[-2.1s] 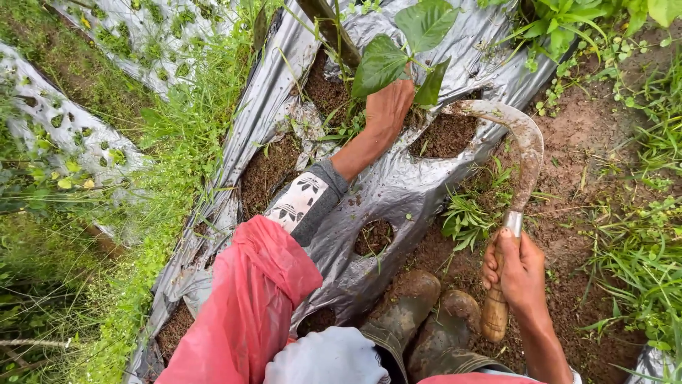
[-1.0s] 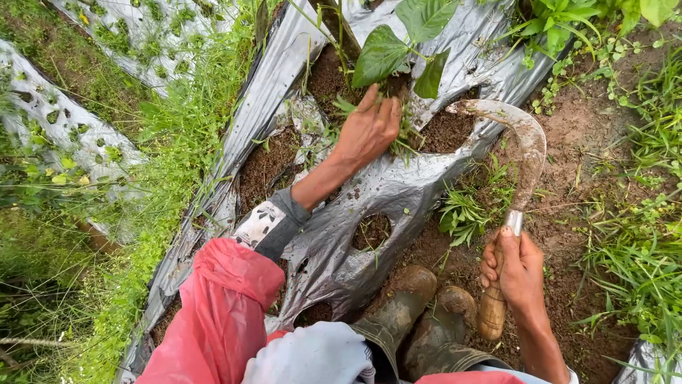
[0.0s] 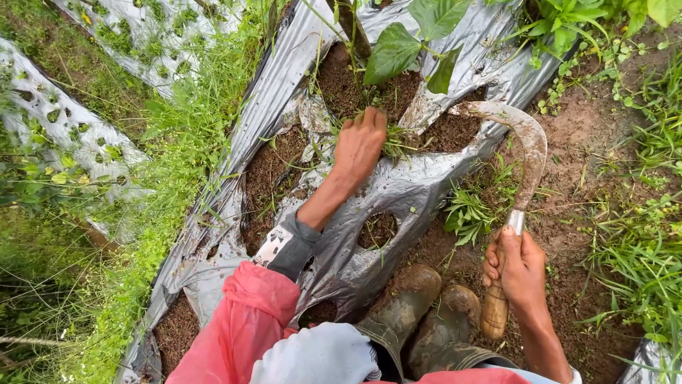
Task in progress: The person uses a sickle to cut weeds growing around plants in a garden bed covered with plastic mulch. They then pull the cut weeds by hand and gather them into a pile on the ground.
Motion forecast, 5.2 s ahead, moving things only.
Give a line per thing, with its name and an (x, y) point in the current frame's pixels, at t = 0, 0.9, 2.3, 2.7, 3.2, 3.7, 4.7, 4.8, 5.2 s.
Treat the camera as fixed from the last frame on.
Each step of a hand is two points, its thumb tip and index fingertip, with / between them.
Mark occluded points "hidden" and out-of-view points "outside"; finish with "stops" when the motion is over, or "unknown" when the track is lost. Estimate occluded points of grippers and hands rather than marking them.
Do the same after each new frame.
sickle with wooden handle: (524, 194) (520, 195) (518, 197) (521, 196) (555, 201) (530, 202) (486, 187) stops
handful of small weeds: (392, 141) (379, 142) (400, 136) (350, 126) (472, 178) (465, 202) hidden hidden hidden
left hand: (368, 131)/(379, 117) (354, 133)/(364, 118) (377, 122)/(397, 124) (329, 129)/(341, 116) (437, 193)/(467, 152) (446, 221)/(471, 168) (343, 125)/(345, 121) (348, 127)/(350, 129) (340, 132)/(353, 126)
right hand: (508, 234)/(494, 242) (505, 234)/(491, 241) (505, 235)/(490, 242) (504, 230)/(497, 244) (532, 230)/(518, 242) (514, 234)/(502, 242) (473, 221)/(469, 233) stops

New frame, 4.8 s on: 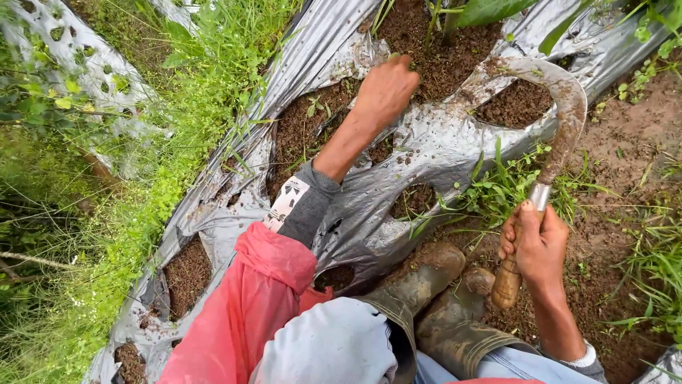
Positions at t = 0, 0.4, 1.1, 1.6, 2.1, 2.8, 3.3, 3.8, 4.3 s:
sickle with wooden handle: (548, 172) (544, 168) (539, 163) (530, 157) (529, 163) (664, 285) (678, 329) outside outside
pile of cut weeds: (508, 190) (508, 190) (508, 190) (508, 190) (508, 190) (534, 205) (538, 212) (555, 211) (555, 211)
left hand: (397, 85)/(398, 87) (390, 88)/(404, 83) (316, 109)/(304, 93) (306, 120)/(298, 133) (307, 114)/(310, 104) (504, 260)/(568, 213) (537, 222)/(570, 231) (655, 361)/outside (639, 281)/(646, 280)
right hand: (525, 207)/(516, 217) (520, 203)/(513, 215) (518, 200)/(510, 210) (512, 192)/(505, 202) (509, 198)/(502, 207) (625, 295)/(604, 300) (633, 326)/(615, 328) outside outside

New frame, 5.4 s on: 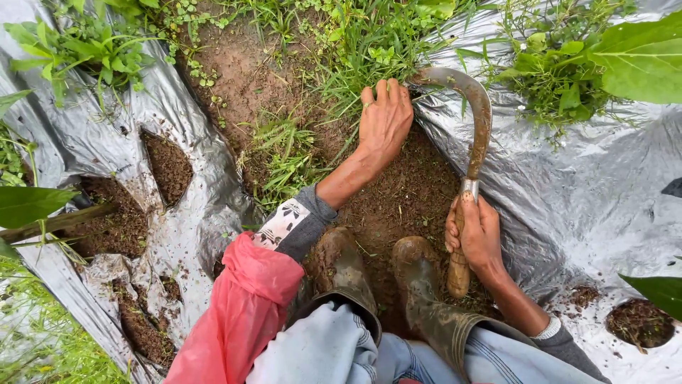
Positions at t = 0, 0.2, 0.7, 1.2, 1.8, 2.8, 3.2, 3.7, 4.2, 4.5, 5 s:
sickle with wooden handle: (473, 170) (470, 170) (447, 161) (498, 146) (472, 138) (437, 148) (476, 144) (454, 145) (424, 154) (419, 165) (451, 166)
tuft of long grass: (373, 73) (374, 69) (371, 65) (363, 52) (368, 41) (375, 44) (356, 78) (362, 52) (357, 61) (351, 65) (357, 71)
left hand: (395, 103)/(393, 92) (381, 100)/(385, 91) (378, 101)/(384, 94) (366, 94)/(373, 84) (389, 64)/(386, 65) (366, 38)/(377, 30) (383, 121)/(382, 110) (374, 86)/(371, 82) (369, 90)/(372, 83) (353, 88)/(360, 83) (394, 114)/(385, 80)
right hand: (468, 197)/(454, 212) (467, 192)/(452, 212) (448, 168)/(441, 193) (488, 173)/(474, 188) (469, 157)/(450, 174) (436, 158)/(423, 179) (468, 166)/(449, 183) (443, 173)/(437, 186) (417, 175)/(419, 185) (414, 186)/(415, 197) (437, 192)/(433, 203)

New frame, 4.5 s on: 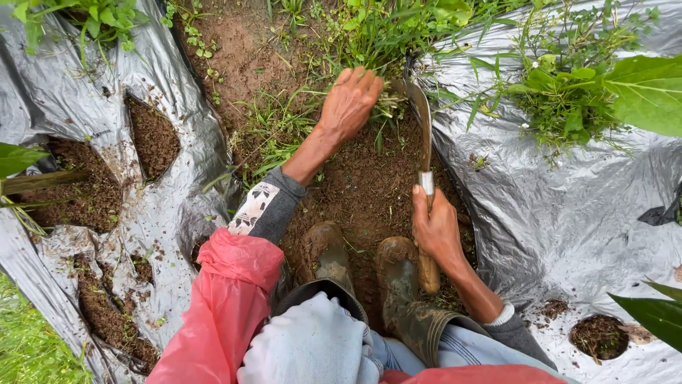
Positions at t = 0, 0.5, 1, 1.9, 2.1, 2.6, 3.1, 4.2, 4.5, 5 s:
sickle with wooden handle: (425, 172) (458, 177) (446, 188) (447, 186) (442, 178) (444, 193) (442, 161) (445, 165) (447, 155) (407, 140)
tuft of long grass: (371, 62) (381, 68) (372, 77) (370, 81) (372, 81) (349, 71) (366, 73) (360, 59) (368, 47) (313, 81)
left hand: (366, 86)/(374, 82) (407, 118)/(402, 82) (381, 111)/(386, 103) (392, 121)/(387, 109) (400, 127)/(394, 113) (328, 104)/(334, 93) (373, 105)/(377, 97) (349, 98)/(354, 97) (372, 85)/(388, 58) (353, 78)/(353, 74)
right hand: (418, 192)/(416, 203) (442, 200)/(435, 211) (436, 215)/(432, 220) (437, 209)/(433, 219) (429, 201)/(431, 217) (432, 217)/(435, 233) (430, 188)/(425, 196) (434, 187)/(426, 200) (432, 180)/(425, 191) (398, 159)/(390, 176)

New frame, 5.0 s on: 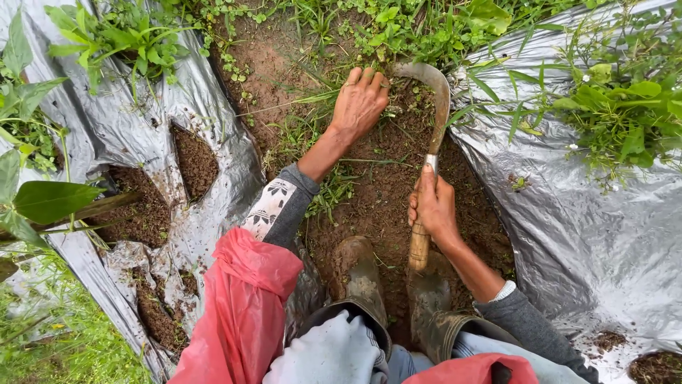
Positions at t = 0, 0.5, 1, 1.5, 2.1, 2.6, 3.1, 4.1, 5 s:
sickle with wooden handle: (433, 153) (417, 148) (419, 159) (422, 161) (445, 163) (431, 160) (452, 190) (418, 174) (400, 120)
pile of cut weeds: (318, 147) (318, 147) (318, 147) (318, 147) (318, 147) (318, 147) (318, 147) (349, 123) (335, 148)
tuft of long grass: (336, 94) (330, 114) hidden hidden hidden hidden hidden hidden hidden
left hand: (376, 88)/(376, 84) (380, 92)/(382, 85) (374, 102)/(381, 96) (367, 101)/(377, 95) (341, 152)/(353, 135) (367, 109)/(368, 102) (344, 159)/(351, 151) (355, 100)/(380, 75) (345, 184)/(334, 117)
right hand: (424, 173)/(416, 189) (412, 162)/(405, 181) (420, 170)/(409, 194) (424, 172)/(413, 197) (441, 186)/(430, 201) (431, 179)/(421, 194) (450, 212)/(440, 228) (414, 190)/(403, 206) (394, 154)/(388, 158)

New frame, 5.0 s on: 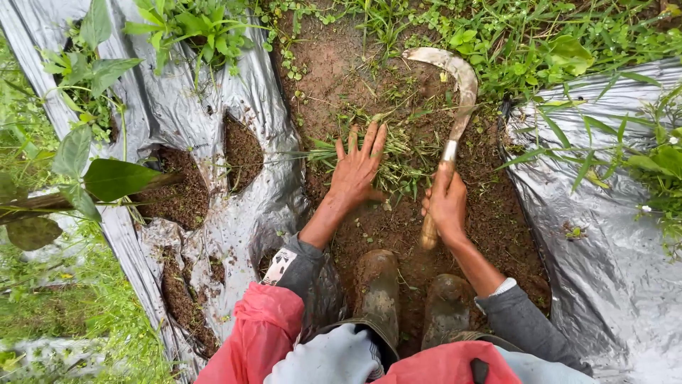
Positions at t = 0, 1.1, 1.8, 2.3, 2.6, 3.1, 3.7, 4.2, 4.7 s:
sickle with wooden handle: (452, 141) (445, 153) (437, 151) (426, 107) (443, 81) (458, 71) (443, 82) (471, 62) (461, 65)
pile of cut weeds: (378, 158) (380, 145) (364, 134) (362, 116) (363, 76) (368, 98) (378, 88) (395, 74) (395, 74)
left hand: (384, 196)/(385, 129) (365, 142)/(399, 110) (368, 169)/(370, 103) (357, 114)/(376, 95) (357, 68)/(383, 43) (345, 110)/(380, 71) (358, 82)/(388, 49) (447, 25)/outside outside/(429, 3)
right hand: (440, 174)/(432, 177) (438, 185)/(429, 194) (433, 181)/(424, 192) (428, 135)/(415, 147) (445, 110)/(429, 127) (440, 102)/(423, 117) (436, 111)/(423, 137) (454, 95)/(433, 111) (441, 101)/(431, 117)

